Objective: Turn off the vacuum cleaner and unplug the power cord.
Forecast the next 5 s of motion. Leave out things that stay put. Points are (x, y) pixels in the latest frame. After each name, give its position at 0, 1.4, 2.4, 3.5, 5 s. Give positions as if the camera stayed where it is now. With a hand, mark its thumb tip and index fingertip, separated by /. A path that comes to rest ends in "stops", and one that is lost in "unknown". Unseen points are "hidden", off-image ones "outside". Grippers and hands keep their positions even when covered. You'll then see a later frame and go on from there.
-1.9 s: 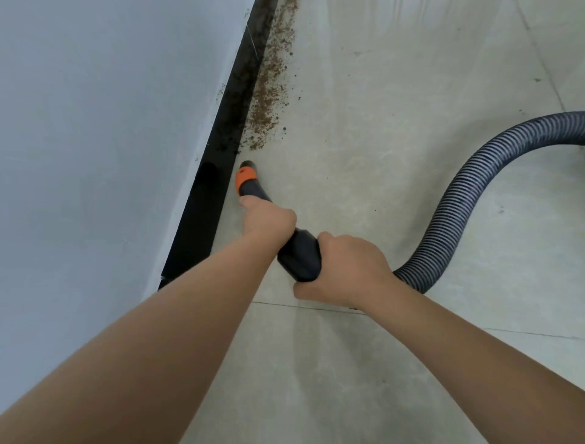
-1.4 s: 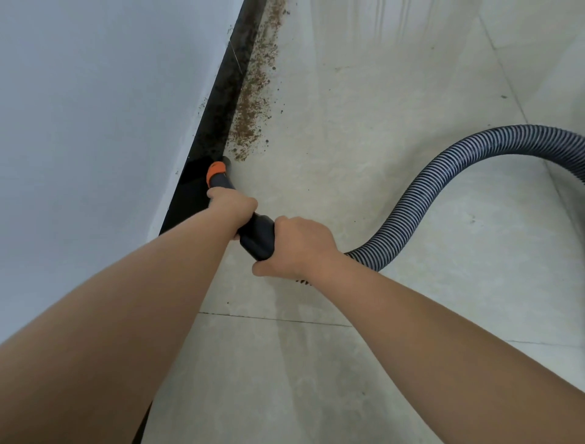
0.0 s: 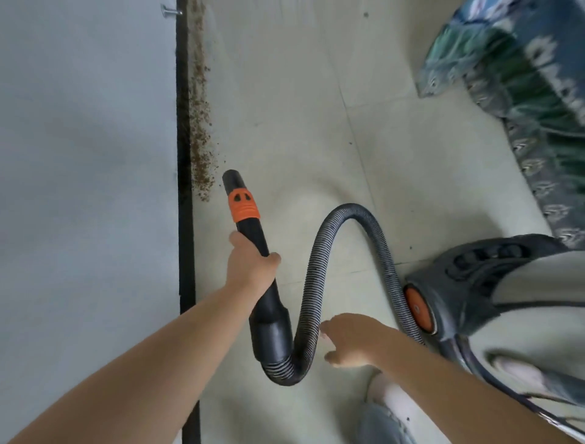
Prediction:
black vacuum hose with orange-collared nozzle: (265, 298) outside outside outside outside
gray vacuum cleaner canister with orange knobs: (521, 316) (521, 316) (521, 316) outside outside
left hand: (273, 252)/(246, 235) outside outside outside outside
right hand: (323, 348)/(321, 329) outside outside outside outside

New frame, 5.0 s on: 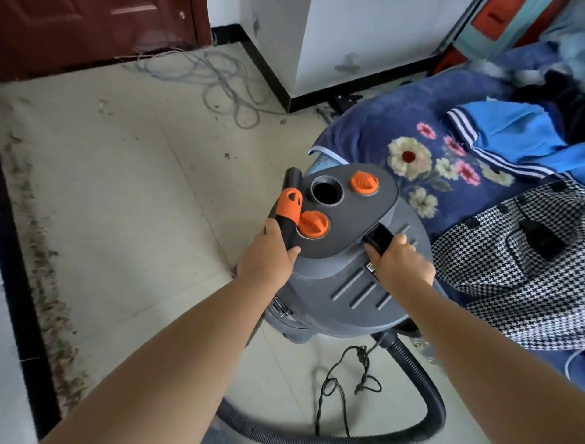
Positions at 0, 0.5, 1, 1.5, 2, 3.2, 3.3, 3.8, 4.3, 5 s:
black vacuum hose with orange-collared nozzle: (268, 284) (189, 273) (224, 254) (256, 241) (258, 246) outside outside outside outside (64, 391)
gray vacuum cleaner canister with orange knobs: (343, 252) (333, 249) (339, 235) (355, 230) (365, 230) (265, 268) stops
left hand: (295, 241)/(273, 227) (221, 240)/(199, 224) (254, 224)/(236, 213) (284, 211)/(268, 201) (282, 218)/(267, 210) outside outside outside outside (79, 391)/(68, 421)
right hand: (368, 240)/(397, 245) (326, 229)/(356, 207) (322, 220)/(346, 190) (355, 197)/(366, 180) (375, 186)/(389, 176) (97, 229)/(118, 229) outside/(12, 273) outside outside (9, 412)/(26, 388)

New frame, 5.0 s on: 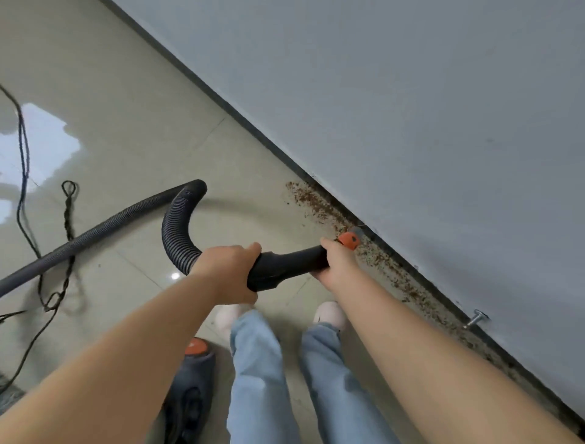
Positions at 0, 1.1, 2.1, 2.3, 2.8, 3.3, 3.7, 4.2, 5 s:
black vacuum hose with orange-collared nozzle: (279, 267) (238, 215) (250, 216) (252, 219) (251, 224) (259, 219) (263, 219) (240, 217) (212, 190)
left hand: (256, 283)/(255, 255) (238, 231)/(227, 225) (252, 234)/(245, 229) (251, 234)/(241, 227) (251, 244)/(243, 240) (259, 240)/(253, 236) (263, 239)/(257, 235) (243, 238)/(235, 233) (220, 205)/(209, 202)
right hand: (312, 239)/(320, 247) (238, 201)/(249, 194) (250, 199)/(264, 188) (254, 202)/(266, 192) (250, 205)/(259, 202) (258, 200)/(267, 198) (263, 200)/(273, 198) (238, 197)/(249, 192) (215, 183)/(209, 178)

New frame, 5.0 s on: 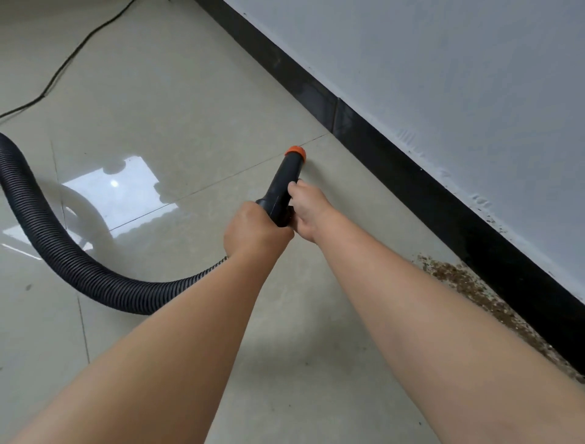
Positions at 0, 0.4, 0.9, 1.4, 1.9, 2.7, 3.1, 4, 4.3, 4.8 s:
black vacuum hose with orange-collared nozzle: (278, 197) (314, 194) (316, 270) (301, 307) (342, 302) (337, 303) (359, 299) (379, 294) (379, 298) (345, 268)
left hand: (284, 224)/(266, 215) (319, 220)/(300, 211) (309, 315)/(302, 297) (282, 367)/(277, 344) (333, 351)/(319, 327) (314, 351)/(309, 328) (341, 347)/(332, 329) (363, 339)/(353, 317) (363, 341)/(355, 318) (342, 307)/(323, 291)
right hand: (288, 188)/(279, 184) (327, 188)/(321, 175) (338, 229)/(331, 243) (331, 265)/(316, 279) (376, 259)/(358, 271) (371, 265)/(354, 278) (391, 259)/(373, 273) (412, 258)/(396, 271) (415, 262)/(398, 273) (374, 228)/(364, 242)

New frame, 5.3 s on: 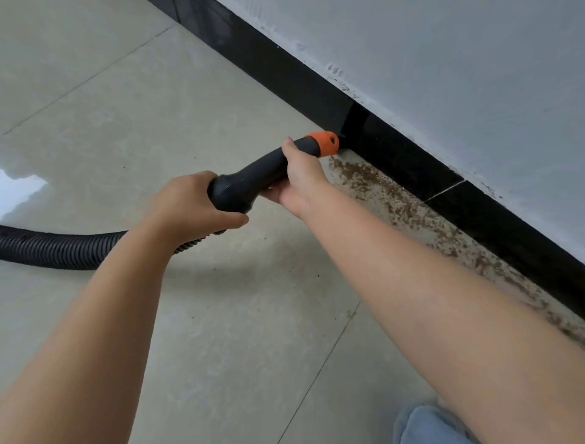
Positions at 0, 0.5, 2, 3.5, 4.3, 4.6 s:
black vacuum hose with orange-collared nozzle: (250, 179) (276, 196) (194, 126) (240, 206) (248, 234) (234, 229)
left hand: (242, 218)/(229, 198) (269, 234)/(263, 216) (197, 160)/(172, 146) (246, 241)/(220, 228) (248, 277)/(224, 258) (229, 276)/(202, 252)
right hand: (276, 140)/(270, 157) (309, 157)/(302, 168) (200, 108)/(205, 113) (254, 185)/(254, 183) (266, 213)/(261, 207) (258, 211)/(247, 208)

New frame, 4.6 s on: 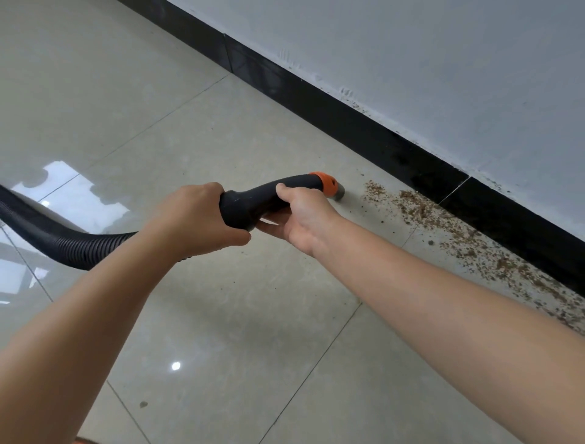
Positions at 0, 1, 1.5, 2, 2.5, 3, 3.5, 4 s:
black vacuum hose with orange-collared nozzle: (253, 202) (309, 209) (297, 200) (272, 219) (295, 227) (333, 220) (344, 222) (355, 224)
left hand: (245, 233)/(228, 215) (308, 233)/(288, 218) (295, 226)/(275, 213) (268, 247)/(259, 228) (286, 253)/(272, 233) (331, 244)/(312, 228) (342, 247)/(325, 228) (354, 248)/(336, 228)
right hand: (272, 190)/(267, 193) (324, 191)/(322, 191) (311, 184)/(313, 184) (291, 202)/(292, 203) (311, 199)/(309, 208) (350, 188)/(348, 201) (361, 195)/(361, 206) (372, 197)/(372, 210)

